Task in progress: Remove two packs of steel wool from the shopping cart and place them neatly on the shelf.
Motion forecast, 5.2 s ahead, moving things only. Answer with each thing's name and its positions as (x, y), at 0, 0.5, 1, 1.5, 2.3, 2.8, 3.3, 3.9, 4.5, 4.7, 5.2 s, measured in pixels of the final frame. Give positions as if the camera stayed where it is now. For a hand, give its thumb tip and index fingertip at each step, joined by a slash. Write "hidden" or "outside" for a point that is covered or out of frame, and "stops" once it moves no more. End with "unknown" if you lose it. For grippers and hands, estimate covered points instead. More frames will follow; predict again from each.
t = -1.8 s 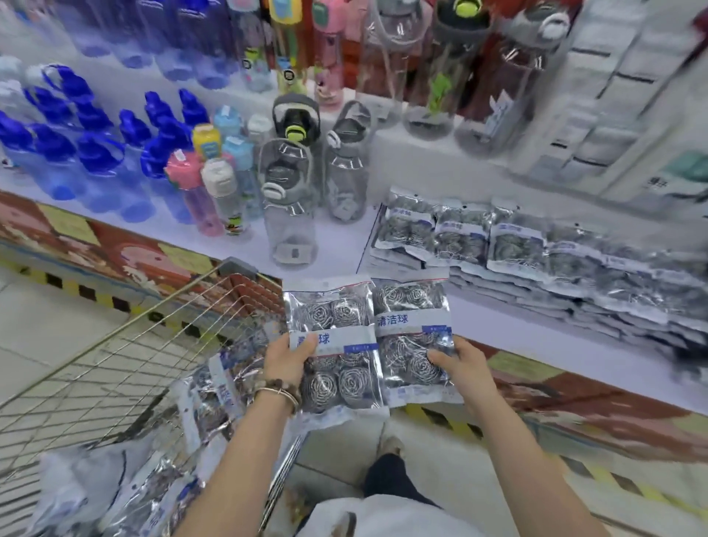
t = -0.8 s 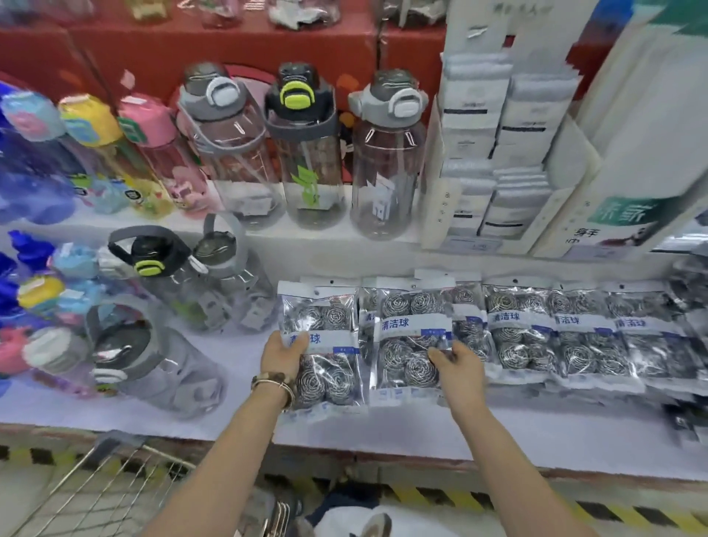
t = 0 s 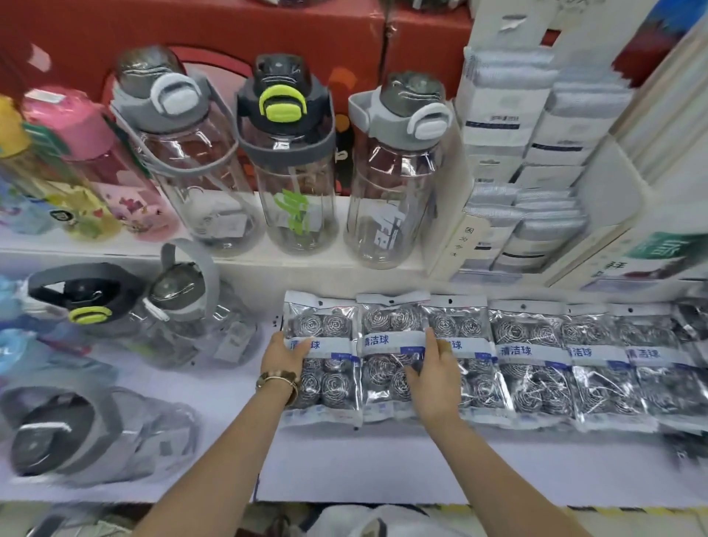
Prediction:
left hand: (310, 338)/(287, 333) (351, 361)/(327, 332) (355, 358)/(330, 328) (336, 361)/(329, 343) outside outside outside outside outside outside outside
right hand: (407, 365)/(428, 325) (373, 376)/(396, 330) (373, 371)/(395, 326) (397, 350)/(395, 323) (260, 526)/(235, 512) outside outside outside outside outside outside

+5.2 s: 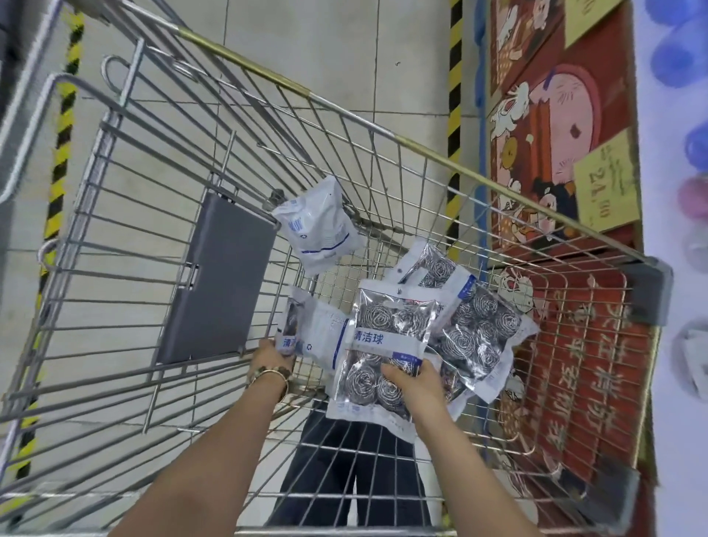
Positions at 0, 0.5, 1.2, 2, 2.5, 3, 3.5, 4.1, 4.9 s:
small steel wool pack: (384, 354) (400, 359) (553, 498) outside outside outside outside outside outside
small steel wool pack: (292, 330) (290, 331) (463, 416) outside outside outside outside outside outside
left hand: (293, 357)/(274, 349) (269, 335)/(275, 327) (418, 385)/(432, 381) outside outside outside outside outside outside
right hand: (380, 365)/(394, 358) (394, 375)/(411, 366) (551, 528)/(575, 523) outside outside outside outside outside outside

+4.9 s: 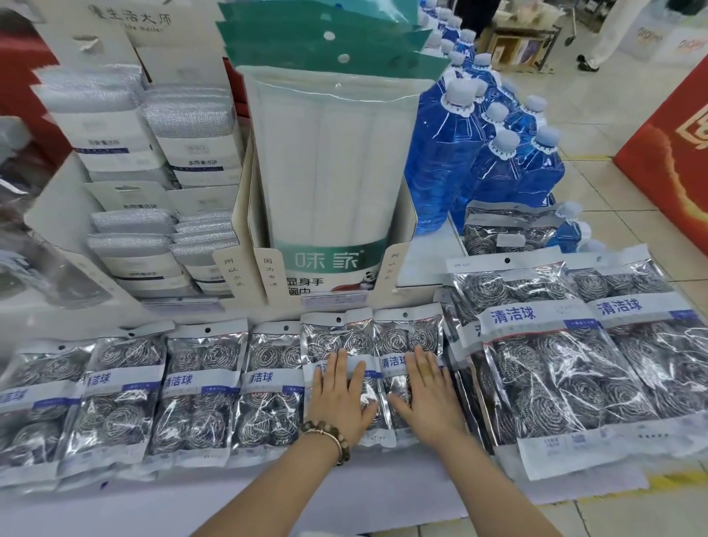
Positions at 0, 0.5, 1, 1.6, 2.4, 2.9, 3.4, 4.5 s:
small steel wool pack: (409, 371) (412, 374) (422, 381) stops
small steel wool pack: (343, 376) (342, 378) (336, 360) stops
left hand: (376, 394)/(360, 353) (376, 394)/(360, 353) (292, 429)/(284, 400) outside outside outside outside outside
right hand: (390, 391)/(412, 347) (386, 390)/(408, 346) (339, 403)/(335, 369) outside outside outside outside outside

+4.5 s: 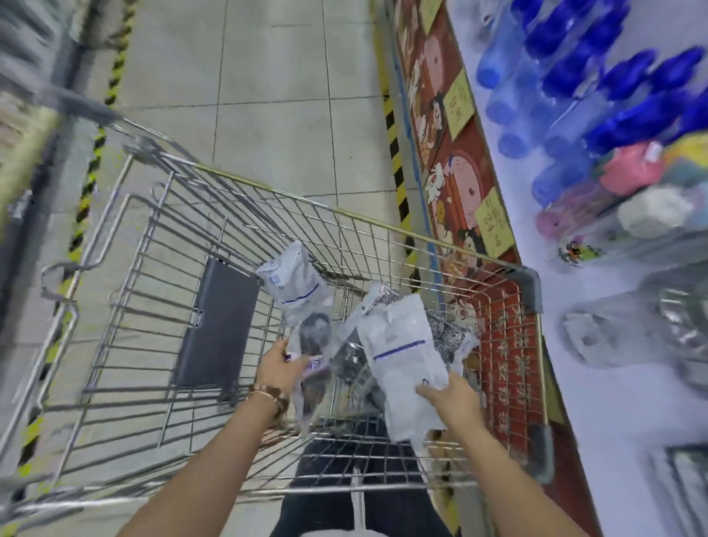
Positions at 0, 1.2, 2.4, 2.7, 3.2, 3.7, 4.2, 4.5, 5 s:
small steel wool pack: (313, 363) outside outside outside outside hidden hidden hidden outside
small steel wool pack: (405, 365) outside outside outside outside outside outside outside outside
left hand: (310, 357)/(289, 338) (521, 463)/(469, 406) outside outside outside outside outside outside outside
right hand: (416, 386)/(430, 381) outside outside outside outside outside outside outside outside

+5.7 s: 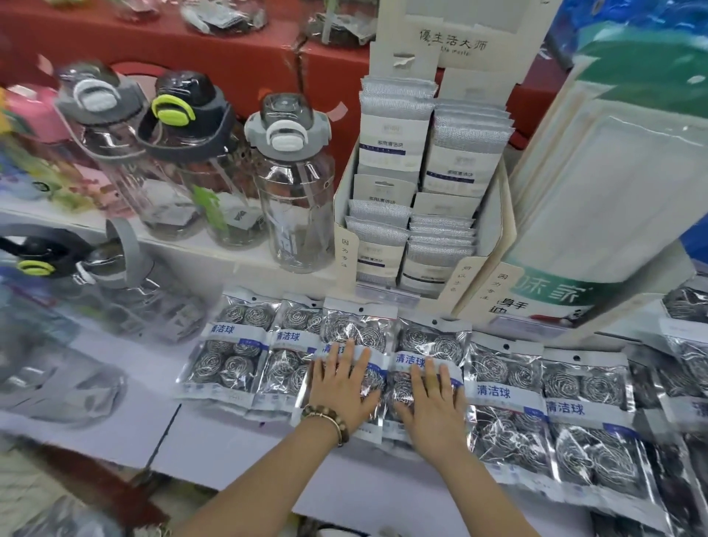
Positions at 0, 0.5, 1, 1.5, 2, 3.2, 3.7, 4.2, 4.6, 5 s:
large steel wool pack: hidden outside outside outside outside outside outside outside (85, 471) (277, 465)
left hand: (379, 384)/(365, 342) (301, 423)/(293, 397) outside outside outside outside outside outside outside outside
right hand: (399, 395)/(416, 360) (354, 413)/(352, 385) outside outside outside outside outside outside outside outside

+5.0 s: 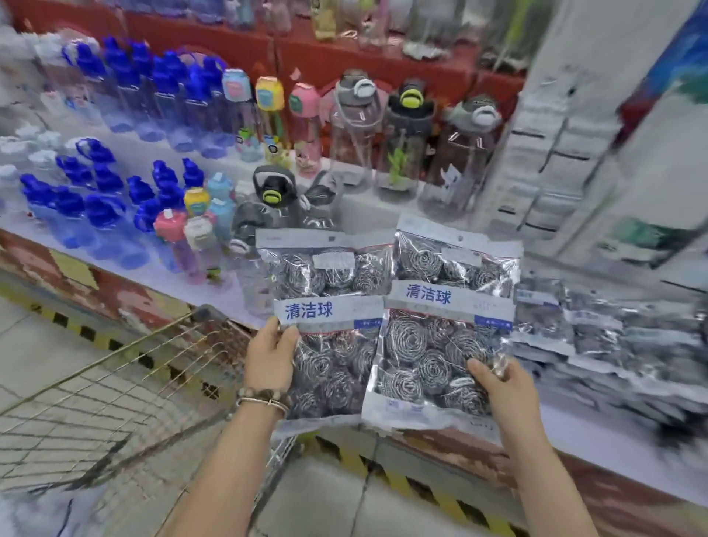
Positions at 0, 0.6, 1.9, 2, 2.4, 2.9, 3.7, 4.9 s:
large steel wool pack: (445, 327) (683, 394) outside outside outside outside outside outside
large steel wool pack: (324, 327) (605, 351) outside outside outside outside hidden hidden
left hand: (293, 328)/(299, 329) (564, 328)/(575, 356) outside outside outside outside outside outside
right hand: (468, 355)/(484, 362) outside outside outside outside outside outside outside

